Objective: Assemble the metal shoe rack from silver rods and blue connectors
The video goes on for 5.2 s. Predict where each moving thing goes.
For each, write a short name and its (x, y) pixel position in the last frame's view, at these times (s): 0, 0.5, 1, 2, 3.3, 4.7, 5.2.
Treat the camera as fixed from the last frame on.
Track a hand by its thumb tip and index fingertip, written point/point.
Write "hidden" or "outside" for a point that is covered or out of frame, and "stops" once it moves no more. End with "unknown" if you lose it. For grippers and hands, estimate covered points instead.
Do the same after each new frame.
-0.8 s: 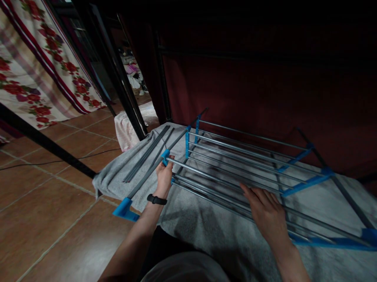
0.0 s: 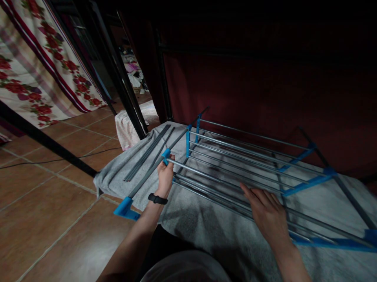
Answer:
left hand: (175, 157)/(173, 160) (173, 161)/(171, 159) (171, 172)/(168, 162) (170, 172)/(167, 162) (171, 172)/(168, 162) (172, 164)/(170, 168) (179, 160)/(177, 165)
right hand: (251, 199)/(240, 185) (250, 199)/(244, 185) (238, 208)/(231, 193) (244, 207)/(231, 194) (244, 206)/(231, 192) (347, 237)/(359, 240) (335, 223)/(348, 223)

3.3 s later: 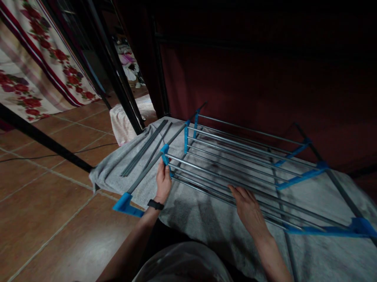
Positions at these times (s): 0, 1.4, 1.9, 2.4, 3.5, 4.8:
silver metal rod: (243, 186) (243, 186) (243, 186) (243, 186) (243, 186) (242, 164)
metal shoe rack with blue connectors: (234, 166) (236, 163) (235, 158) (236, 157) (235, 160) (238, 158)
left hand: (169, 167)/(165, 158) (170, 159)/(168, 163) (176, 156)/(175, 160) (175, 155)/(173, 160) (191, 176)/(190, 172) (245, 169)/(243, 169)
right hand: (240, 199)/(228, 187) (334, 226)/(345, 229) (325, 214)/(336, 214) (328, 216)/(339, 215) (328, 216)/(330, 210) (262, 235)/(256, 225)

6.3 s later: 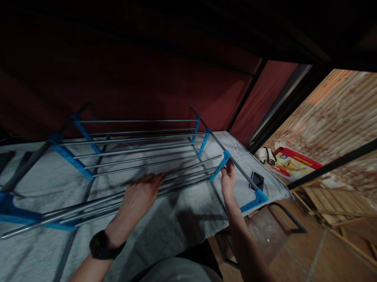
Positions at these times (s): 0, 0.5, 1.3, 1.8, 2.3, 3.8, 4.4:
silver metal rod: (152, 179) (156, 179) (152, 174) (153, 177) (155, 178) (165, 175) (166, 176)
left hand: (159, 182)/(163, 175) (162, 183)/(166, 176) (160, 176)/(168, 172) (163, 177)/(168, 175) (161, 181)/(166, 178) (15, 219)/(29, 209) (13, 220)/(28, 209)
right hand: (223, 168)/(226, 158) (223, 167)/(226, 158) (221, 169)/(226, 158) (221, 169)/(227, 158) (197, 181)/(194, 171) (187, 174)/(184, 168) (187, 174)/(184, 169)

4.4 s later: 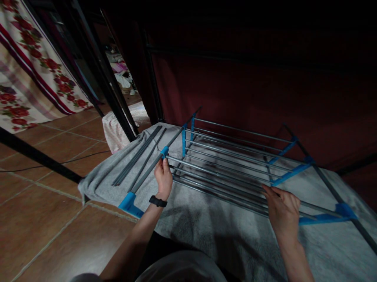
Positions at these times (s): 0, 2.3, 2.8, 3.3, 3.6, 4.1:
silver metal rod: (240, 182) (230, 175) (232, 180) (241, 183) stops
right hand: (264, 194)/(263, 186) (264, 190)/(258, 181) (264, 192)/(257, 184) (267, 196)/(262, 186) stops

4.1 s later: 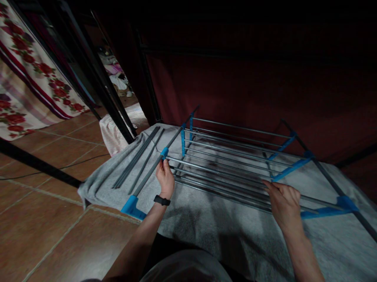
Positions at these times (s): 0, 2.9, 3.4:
left hand: (165, 160)/(167, 158) (173, 170)/(166, 162) (172, 165)/(171, 166)
right hand: (266, 191)/(262, 182) (269, 219)/(265, 206) (239, 194)/(233, 184)

